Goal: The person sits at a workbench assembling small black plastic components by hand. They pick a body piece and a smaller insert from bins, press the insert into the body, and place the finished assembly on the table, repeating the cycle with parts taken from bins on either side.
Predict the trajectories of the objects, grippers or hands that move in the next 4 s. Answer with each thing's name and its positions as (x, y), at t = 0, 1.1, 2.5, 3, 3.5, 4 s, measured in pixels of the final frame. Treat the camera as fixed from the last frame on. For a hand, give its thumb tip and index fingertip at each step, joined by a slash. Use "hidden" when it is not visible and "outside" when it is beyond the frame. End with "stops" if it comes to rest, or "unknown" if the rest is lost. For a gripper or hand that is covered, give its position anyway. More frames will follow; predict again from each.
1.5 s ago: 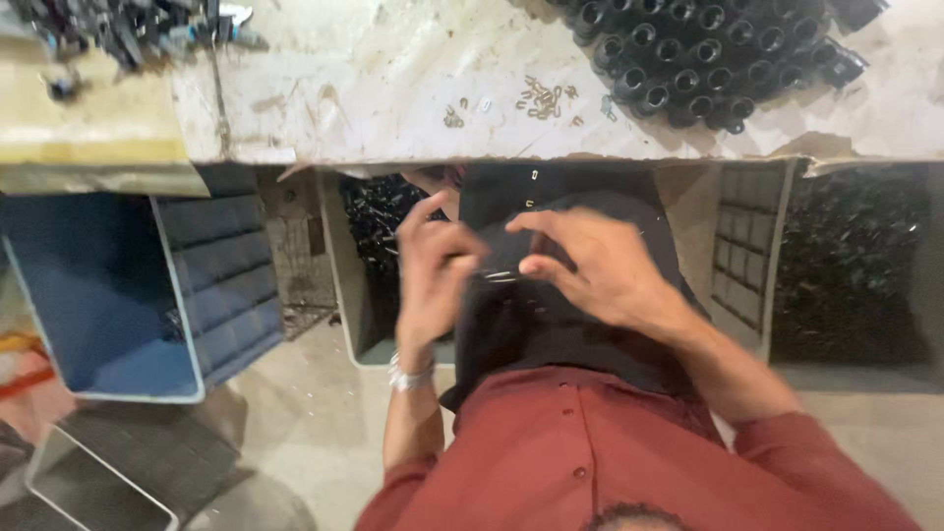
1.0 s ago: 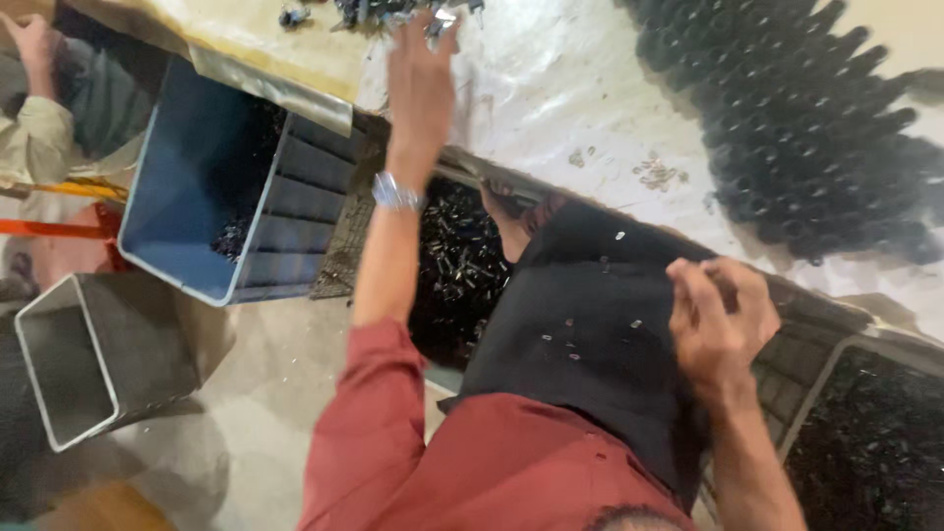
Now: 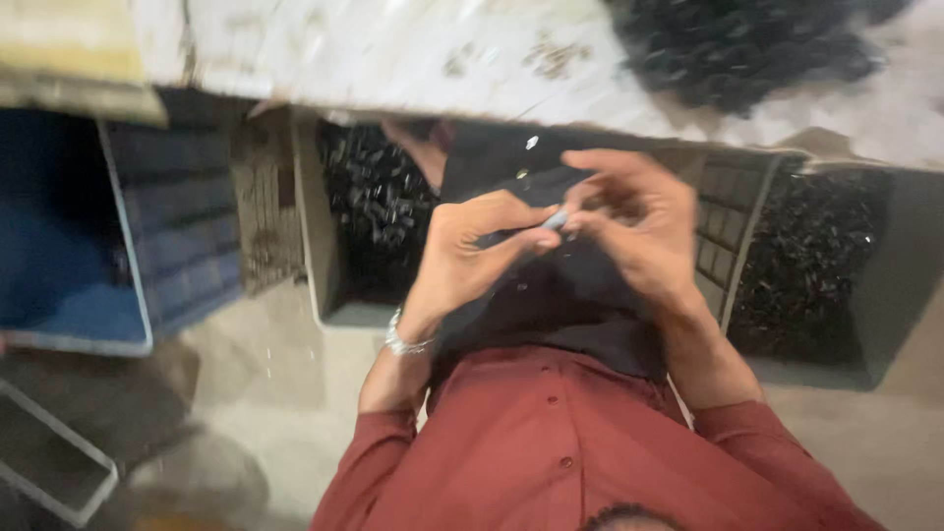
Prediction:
metal lock cylinder with keys: hidden hidden (450, 94) (561, 184) (572, 188) (611, 165)
left hand: (546, 234)/(549, 215) (534, 207)/(543, 185) (451, 95)/(446, 61) (557, 196)/(543, 177) (550, 201)/(551, 185) (560, 182)/(553, 148)
right hand: (568, 215)/(573, 184) (565, 219)/(557, 214) (573, 119)/(578, 99) (588, 171)/(600, 161) (580, 191)/(597, 188) (620, 170)/(614, 157)

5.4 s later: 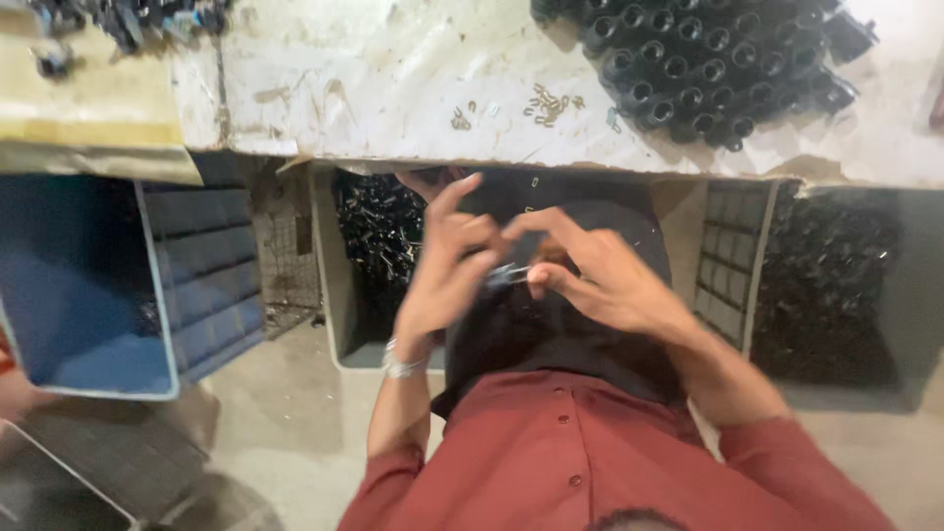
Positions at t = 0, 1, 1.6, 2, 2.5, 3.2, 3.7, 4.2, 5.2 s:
metal lock cylinder with keys: hidden (338, 94) (536, 199) (550, 199) (653, 173) (589, 197) (522, 267) hidden hidden
black plastic lock housing: hidden hidden hidden hidden hidden (535, 190) (503, 249) hidden hidden
left hand: (487, 254)/(500, 229) (363, 95)/(355, 65) (523, 231)/(516, 207) (528, 241)/(529, 220) (511, 87)/(514, 66) (528, 196)/(518, 167) (497, 240)/(505, 220) outside (552, 215)/(561, 225)
right hand: (539, 258)/(540, 225) (568, 177)/(564, 162) (543, 204)/(550, 199) (568, 204)/(576, 197) (666, 171)/(653, 165) (605, 212)/(603, 199) (531, 251)/(532, 221) (554, 169)/(570, 103) (578, 211)/(590, 203)

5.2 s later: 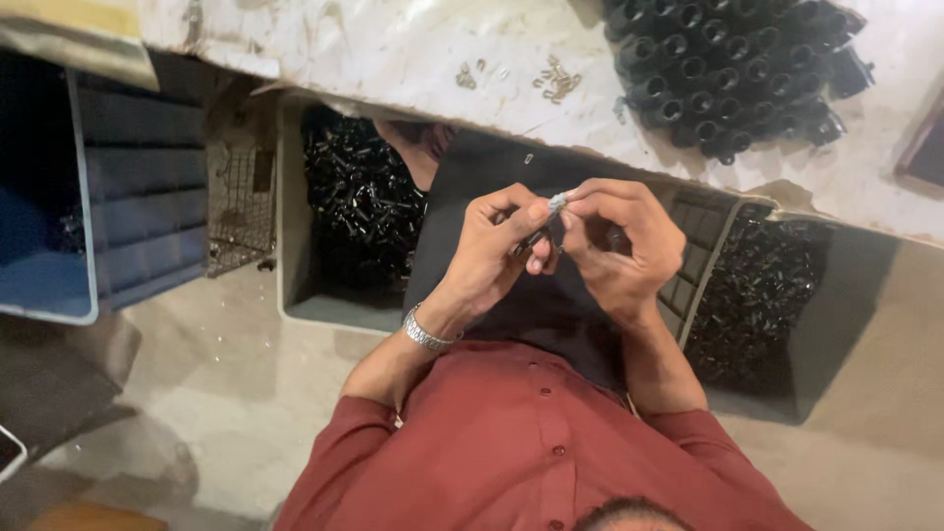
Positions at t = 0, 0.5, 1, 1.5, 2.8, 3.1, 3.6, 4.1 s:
metal lock cylinder with keys: (556, 205) (588, 212) (601, 196) (489, 251) hidden hidden hidden hidden
metal lock cylinder with keys: hidden hidden hidden hidden (496, 121) (526, 185) (541, 185) (578, 203)
black plastic lock housing: hidden hidden (571, 177) (461, 238) hidden hidden hidden hidden
left hand: (540, 207)/(546, 219) (539, 92)/(539, 93) (562, 184)/(583, 132) (461, 220)/(479, 198) (486, 104)/(500, 91) (513, 184)/(530, 164) (525, 194)/(533, 189) (486, 41)/(493, 21)
right hand: (568, 208)/(583, 203) (599, 215)/(598, 201) (615, 215)/(607, 198) (524, 229)/(537, 200) (575, 167)/(580, 159) (536, 188)/(545, 178) (551, 189)/(559, 183) (589, 205)/(585, 189)

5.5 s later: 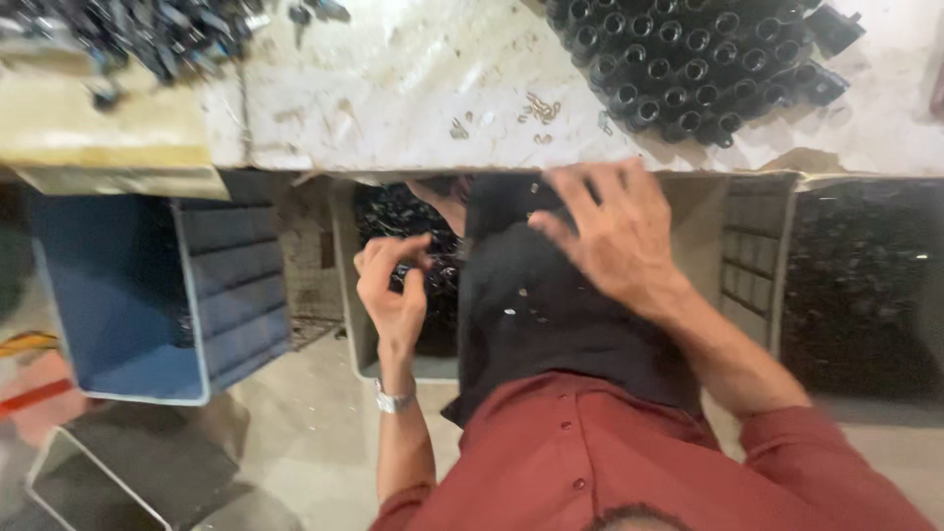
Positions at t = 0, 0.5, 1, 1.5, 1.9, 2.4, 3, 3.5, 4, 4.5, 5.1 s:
metal lock cylinder with keys: hidden hidden (543, 223) (568, 210) (587, 224) (661, 186) (553, 235) (531, 265) hidden hidden hidden
black plastic lock housing: outside outside outside outside outside outside (539, 227) (527, 240) hidden hidden hidden
left hand: (429, 262)/(437, 228) (344, 23)/(332, 3) (546, 222)/(530, 219) (544, 235)/(556, 219) (571, 248)/(580, 232) outside (536, 233)/(534, 207) (508, 247)/(520, 213) (365, 35)/(364, 1) (457, 160)/(473, 155) (525, 224)/(535, 213)
right hand: (545, 236)/(548, 188) (622, 211)/(620, 206) (561, 222)/(564, 206) (586, 220)/(588, 211) (600, 223)/(591, 204) (664, 190)/(650, 166) (571, 240)/(571, 236) (529, 261)/(531, 255) (550, 183)/(548, 167) (583, 187)/(576, 172) (557, 211)/(556, 198)

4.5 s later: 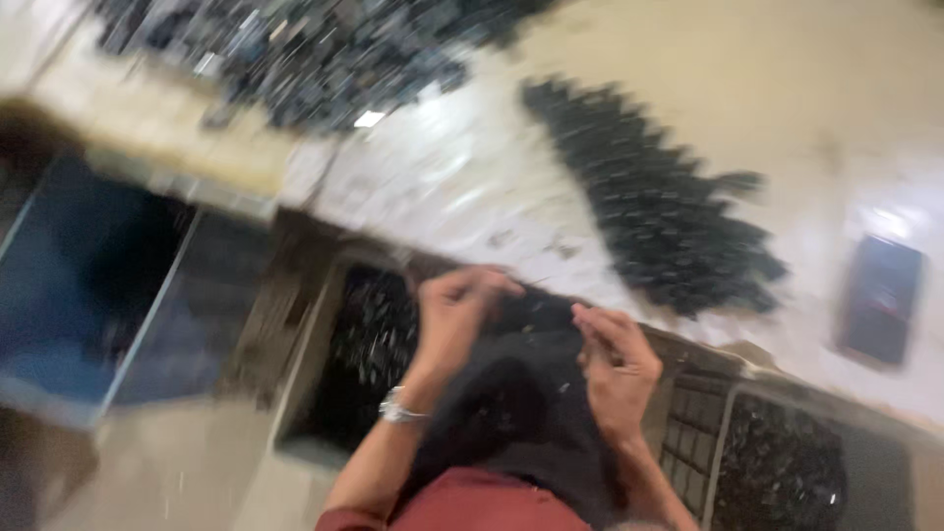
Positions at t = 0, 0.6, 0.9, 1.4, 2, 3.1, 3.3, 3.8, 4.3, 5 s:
metal lock cylinder with keys: hidden (551, 335) (561, 339) (576, 362) (586, 348) (594, 339) (594, 334) (649, 352) (591, 337) hidden
black plastic lock housing: (530, 94) (530, 94) (530, 94) (530, 94) (530, 94) (530, 94) (530, 94) (530, 94) (553, 315) hidden
left hand: (496, 273)/(508, 274) (538, 340)/(546, 335) (551, 342)/(552, 348) (566, 364)/(568, 366) (573, 352)/(589, 349) (582, 344)/(589, 343) (588, 340)/(592, 337) (517, 103)/(511, 71) (558, 327)/(547, 305) (423, 339)/(454, 329)
right hand: (587, 327)/(585, 313) (563, 339)/(565, 328) (573, 346)/(580, 340) (577, 368)/(588, 356) (609, 355)/(621, 351) (602, 343)/(612, 343) (603, 340)/(611, 329) (659, 350)/(640, 336) (605, 355)/(603, 348) (517, 308)/(550, 259)

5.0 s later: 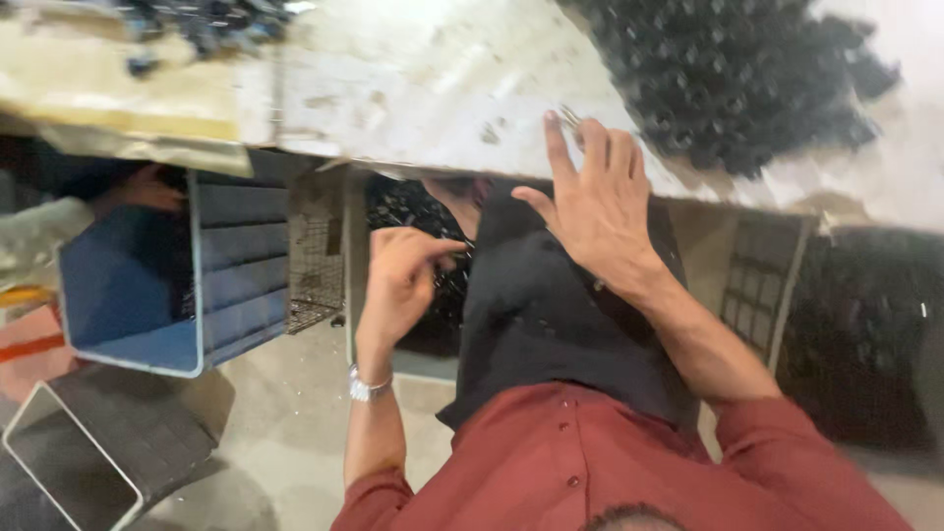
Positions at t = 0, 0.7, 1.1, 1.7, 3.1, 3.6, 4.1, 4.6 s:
metal lock cylinder with keys: hidden outside (557, 212) (581, 244) (586, 263) hidden hidden hidden
metal lock cylinder with keys: hidden hidden hidden hidden hidden hidden outside (450, 107)
left hand: (432, 257)/(460, 240) (400, 10)/outside (544, 215)/(564, 215) (560, 257)/(555, 242) (556, 269)/(573, 252) (428, 206)/(451, 201) outside (471, 113)/(453, 80)
right hand: (527, 201)/(556, 130) (600, 184)/(600, 169) (569, 207)/(575, 205) (594, 244)/(588, 227) (569, 277)/(566, 259) (561, 173)/(586, 116) (607, 161)/(612, 148) (613, 218)/(624, 206)

